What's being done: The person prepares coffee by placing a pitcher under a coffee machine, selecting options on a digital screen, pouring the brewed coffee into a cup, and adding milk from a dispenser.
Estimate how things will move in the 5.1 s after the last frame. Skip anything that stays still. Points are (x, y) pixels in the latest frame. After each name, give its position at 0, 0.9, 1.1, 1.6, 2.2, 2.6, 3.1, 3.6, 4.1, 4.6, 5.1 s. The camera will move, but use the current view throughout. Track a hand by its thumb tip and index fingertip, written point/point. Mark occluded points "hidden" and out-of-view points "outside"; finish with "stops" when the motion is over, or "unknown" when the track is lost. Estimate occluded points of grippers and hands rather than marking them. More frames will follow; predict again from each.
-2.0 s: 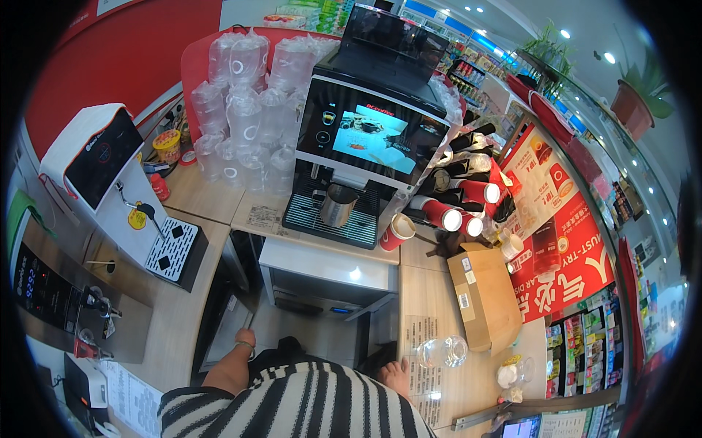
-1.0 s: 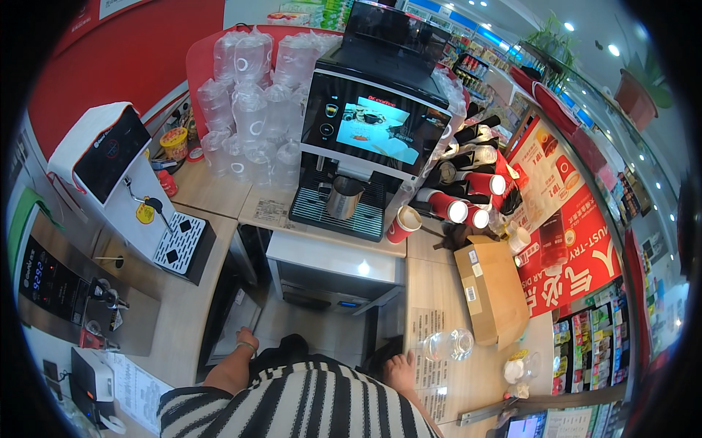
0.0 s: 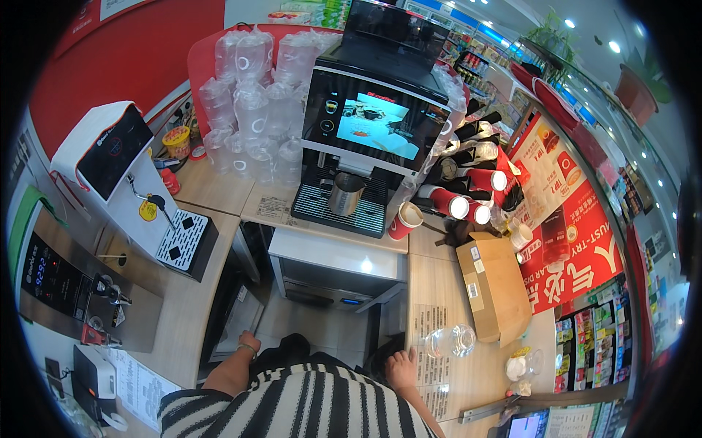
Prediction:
left hand: (256, 341)/(250, 334) (260, 344)/(253, 336) (260, 345)/(253, 338) (259, 356)/(254, 350) (258, 366)/(252, 360) (261, 355)/(256, 349) (261, 342)/(257, 338) (256, 340)/(250, 334) (256, 332)/(254, 332) (251, 335)/(247, 336) (250, 337)/(240, 326)

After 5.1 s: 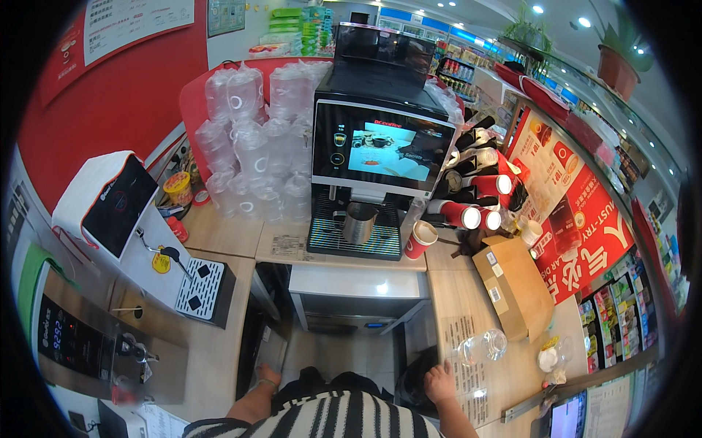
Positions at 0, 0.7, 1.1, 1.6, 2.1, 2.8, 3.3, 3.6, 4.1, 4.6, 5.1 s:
left hand: (278, 375)/(267, 365) (272, 363)/(268, 352) (290, 357)/(279, 345) (305, 368)/(299, 354) (346, 382)/(349, 366) (438, 426)/(453, 392) unknown
right hand: (427, 378)/(429, 379) (423, 380)/(424, 380) (418, 378)/(418, 376) (433, 418)/(448, 410) (444, 425)/(463, 418) (541, 410)/(559, 407) (540, 407)/(559, 407) (534, 412)/(553, 411) (540, 409)/(558, 408) (535, 410)/(554, 409) (495, 425)/(514, 423)

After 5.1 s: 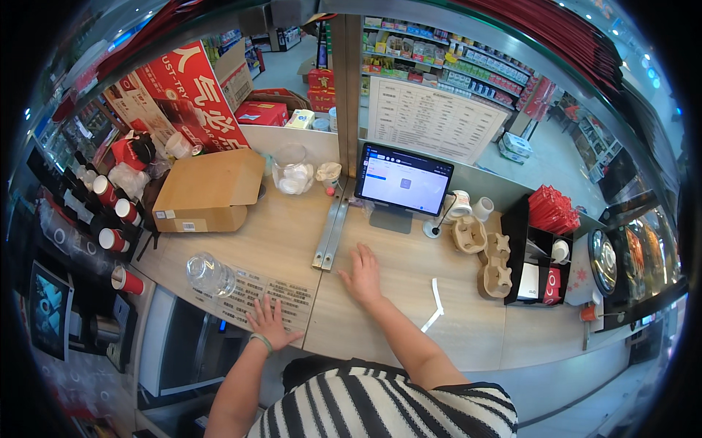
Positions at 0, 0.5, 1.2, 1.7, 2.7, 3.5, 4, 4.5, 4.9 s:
right hand: (342, 272)/(353, 250) (344, 274)/(352, 255) (342, 274)/(349, 256) (343, 275)/(348, 258) (354, 218)/(364, 199) (344, 195)/(355, 175) (349, 206)/(358, 186) (340, 228)/(344, 207) (353, 199)/(362, 177)

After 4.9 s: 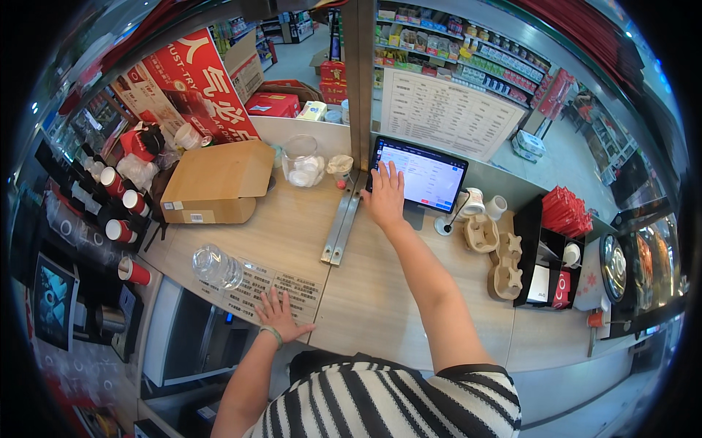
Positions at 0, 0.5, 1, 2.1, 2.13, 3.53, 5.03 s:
white paper strip: (444, 295) (444, 295) (444, 295) (444, 295) (444, 295) (342, 323) hidden
right hand: (365, 193)/(374, 171) (360, 188)/(370, 165) (347, 234)/(355, 211) (361, 322)/(361, 306) (378, 320)/(379, 303) (337, 344)/(334, 350) (284, 340)/(277, 337)

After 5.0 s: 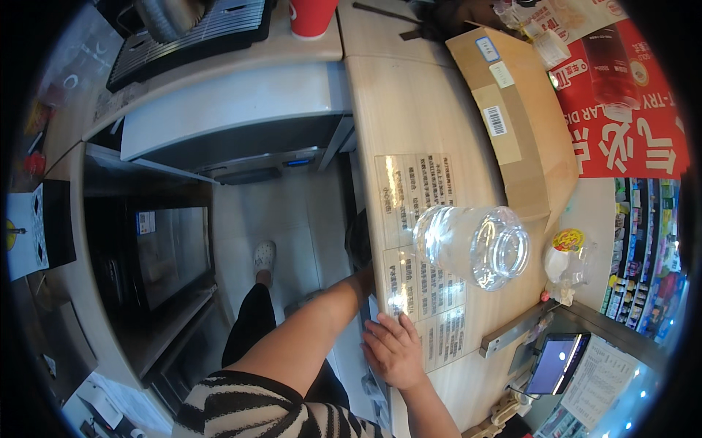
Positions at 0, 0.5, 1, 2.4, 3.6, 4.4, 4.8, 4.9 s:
left hand: (399, 266)/(397, 266) (393, 263)/(393, 262) (390, 257)/(392, 253) (319, 292)/(323, 285) (263, 343)/(263, 332) stops
right hand: (368, 345)/(366, 336) (366, 342)/(367, 335) (368, 341)/(368, 334) (339, 348)/(334, 341) (397, 260)/(401, 264) (393, 287)/(405, 288) (395, 285)/(399, 288) (391, 279)/(398, 282)

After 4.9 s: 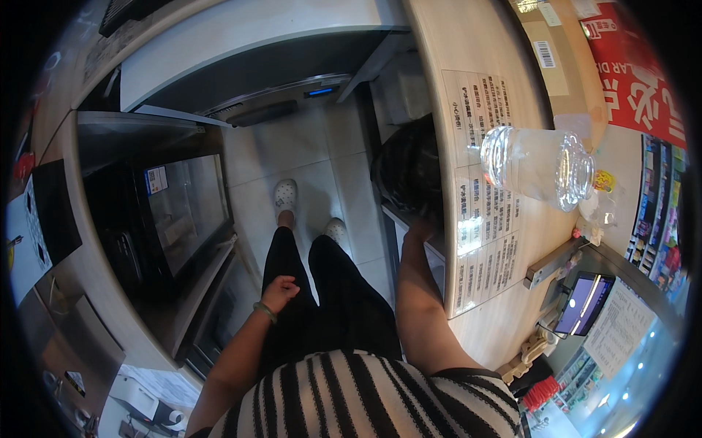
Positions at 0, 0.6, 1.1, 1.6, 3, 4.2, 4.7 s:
left hand: (298, 288)/(293, 278) (293, 284)/(287, 276) (284, 267)/(274, 254) (284, 224)/(277, 204) unknown
right hand: (421, 211)/(427, 214) (345, 262)/(350, 248) (372, 270)/(375, 253) (384, 234)/(387, 220) (381, 162)/(386, 153) (334, 119)/(341, 110) (337, 131)/(344, 123)

